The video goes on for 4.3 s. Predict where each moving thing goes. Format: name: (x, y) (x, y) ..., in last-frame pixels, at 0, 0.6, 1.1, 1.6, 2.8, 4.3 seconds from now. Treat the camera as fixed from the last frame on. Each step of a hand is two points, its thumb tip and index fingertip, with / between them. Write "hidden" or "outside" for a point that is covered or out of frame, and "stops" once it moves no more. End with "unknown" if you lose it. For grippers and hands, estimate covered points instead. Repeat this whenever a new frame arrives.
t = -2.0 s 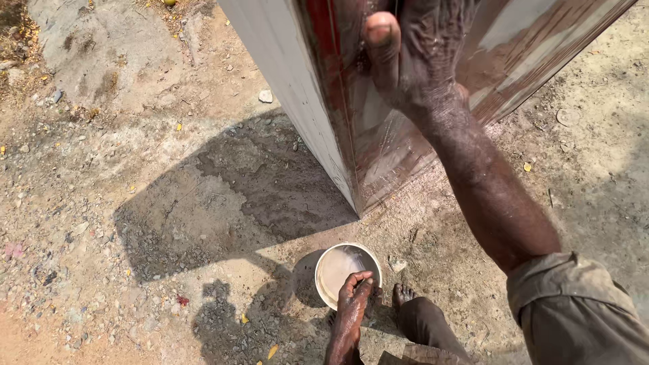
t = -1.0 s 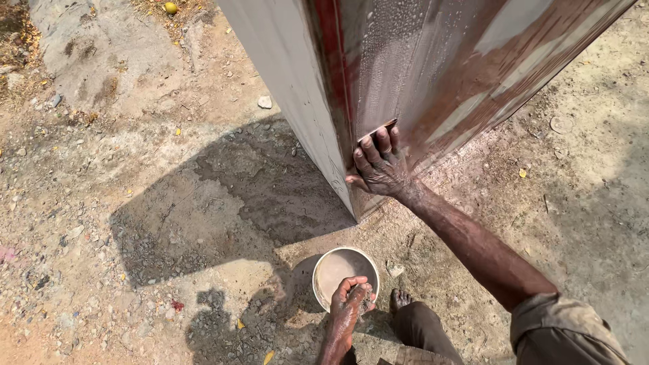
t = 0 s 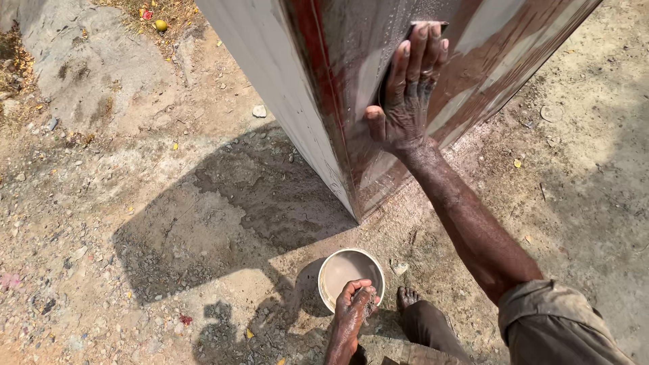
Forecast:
dark sandpaper block: (414, 56) (391, 67) (393, 122) (383, 122) (360, 281) (405, 299)
small wet rag: (367, 300) (357, 314) (351, 325) (342, 326) hidden (388, 54)
left hand: (370, 287)/(371, 284) (361, 302)/(362, 299) (356, 309)/(358, 306) (345, 312)/(345, 306) (354, 288)/(351, 288) (330, 106)/(361, 75)
right hand: (364, 121)/(397, 67) (365, 103)/(402, 48) (360, 145)/(388, 102) (348, 172)/(377, 139) (353, 265)/(348, 271) (398, 290)/(392, 281)

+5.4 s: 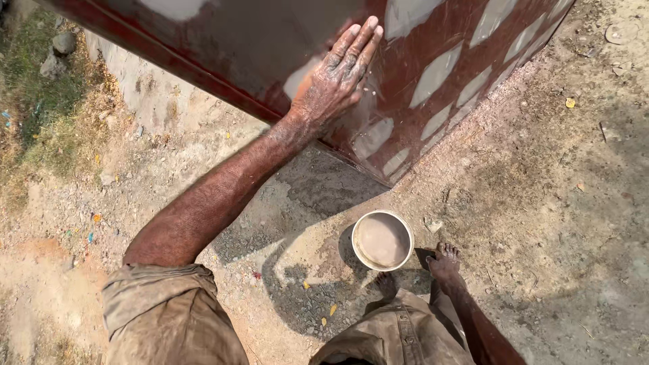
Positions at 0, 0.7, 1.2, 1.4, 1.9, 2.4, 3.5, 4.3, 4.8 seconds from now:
dark sandpaper block: (425, 258) (452, 260) (455, 240) (470, 244) (480, 229) (439, 16) hidden (368, 48) (400, 35)
small wet rag: hidden hidden hidden hidden (377, 158) outside (188, 37) (175, 41) (155, 65)
left hand: (359, 69)/(368, 32) (360, 11)/outside (378, 36)/outside (370, 118)/(384, 93) (381, 154)/(386, 140) outside (224, 61)/(231, 35) (213, 64)/(221, 52) (184, 116)/(193, 86)
right hand: (421, 250)/(421, 246) (448, 249)/(443, 245) (450, 228)/(443, 223) (467, 233)/(463, 229) (476, 220)/(485, 209) (411, 30)/(450, 2) outside (384, 28)/outside (371, 54)/(401, 20)

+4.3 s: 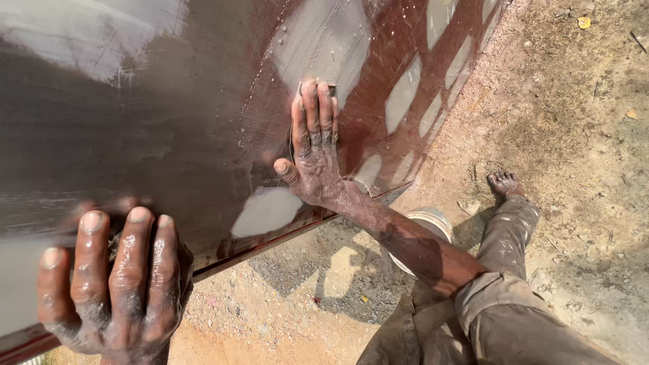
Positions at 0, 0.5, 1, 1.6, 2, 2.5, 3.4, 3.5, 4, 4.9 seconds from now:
dark sandpaper block: (314, 114) (345, 73) hidden hidden hidden (316, 47) (349, 34) (339, 53) (297, 131) hidden
small wet rag: (116, 243) (114, 255) (130, 253) (144, 254) (139, 260) (151, 257) (141, 263) (148, 259) (145, 259) (160, 250)
left hand: (162, 235)/(163, 223) (160, 280)/(157, 252) (171, 249)/(169, 234) (192, 249)/(190, 231) (183, 272)/(182, 246) (195, 263)/(192, 240) (188, 271)/(186, 246) (190, 264)/(187, 242) (192, 264)/(189, 240) (200, 240)/(199, 225)
right hand: (321, 89)/(352, 35) (323, 106)/(342, 56) (275, 69)/outside (324, 61)/(332, 60) (342, 88)/(371, 33) (284, 117)/(307, 53) (303, 127)/(318, 66) (302, 101)/(330, 38) (291, 154)/(308, 100) (282, 87)/(309, 19)

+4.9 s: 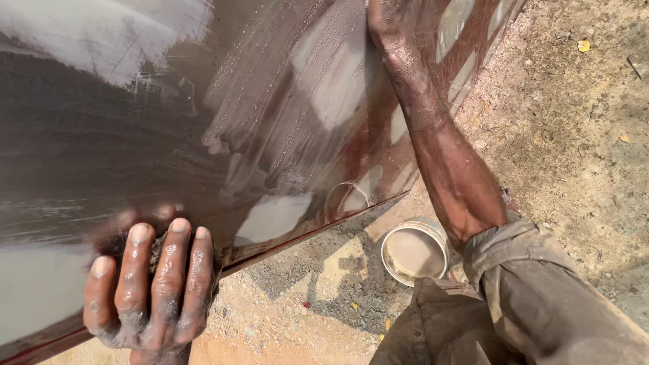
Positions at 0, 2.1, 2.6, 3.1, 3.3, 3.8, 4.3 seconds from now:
dark sandpaper block: hidden hidden hidden outside outside (377, 13) outside
small wet rag: (157, 253) hidden (194, 145) (195, 149) (196, 154) (191, 169) (204, 162)
right hand: (291, 92)/(324, 26) outside outside (293, 8)/outside outside (374, 22)/outside outside

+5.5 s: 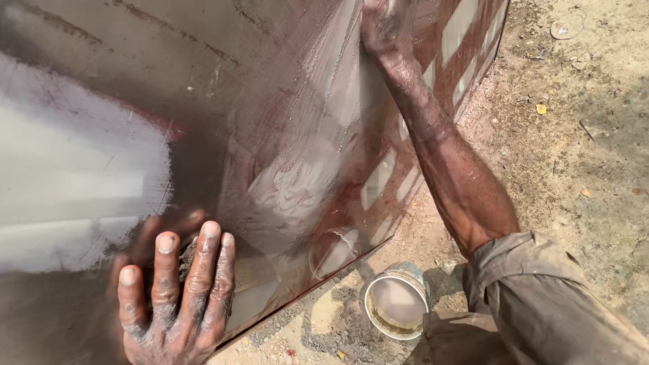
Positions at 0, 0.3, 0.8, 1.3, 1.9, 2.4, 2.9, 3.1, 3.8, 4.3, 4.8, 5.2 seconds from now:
dark sandpaper block: (316, 77) (315, 88) (318, 137) (320, 168) (309, 116) (296, 56) (307, 125) (311, 147) (292, 93) (351, 44) (348, 39) (351, 105)
small wet rag: (188, 259) (198, 249) (205, 226) (198, 223) (194, 239) (190, 250) (188, 261) (182, 269) (200, 260) (203, 262) (200, 265) (198, 266)
left hand: (216, 261)/(223, 233) (233, 257)/(235, 223) (239, 240)/(244, 211) (226, 237)/(237, 209) (215, 251)/(226, 222) (201, 275)/(208, 240) (204, 272)/(209, 245) (208, 259)/(209, 237) (234, 270)/(236, 244) (228, 274)/(233, 247) stops
right hand: (301, 93)/(335, 13) (274, 181)/(278, 113) (306, 169)/(332, 121) (303, 186)/(324, 148) (303, 74)/(341, 13) (303, 65)/(338, 0) (369, 48)/(413, 8) (302, 171)/(326, 118) (307, 65)/(319, 30) (293, 137)/(305, 65) (308, 99)/(343, 52) (328, 140)/(361, 92)

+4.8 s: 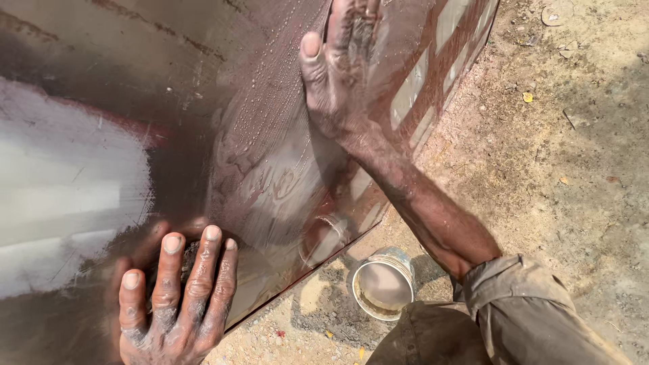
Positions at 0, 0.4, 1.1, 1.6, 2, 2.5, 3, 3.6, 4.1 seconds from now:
dark sandpaper block: (343, 20) (345, 93) (382, 99) (400, 102) (433, 284) (458, 340) (448, 338) (433, 279) (448, 291)
small wet rag: (189, 261) (187, 261) (197, 250) (183, 259) (370, 294) (381, 296) (395, 284) (130, 261) (203, 186)
left hand: (221, 268)/(223, 241) (219, 270)/(223, 243) (225, 267)/(229, 239) (242, 253)/(248, 230) (379, 295)/(378, 277) (388, 288)/(385, 288) (405, 284)/(408, 276) (172, 290)/(148, 278) (209, 201)/(204, 179)
right hand: (299, 84)/(336, 35) (321, 130)/(356, 78) (391, 23)/outside (406, 97)/(413, 73) (438, 263)/(425, 261) (452, 319)/(449, 317) (448, 320)/(443, 319) (431, 262)/(426, 254) (451, 275)/(447, 266)

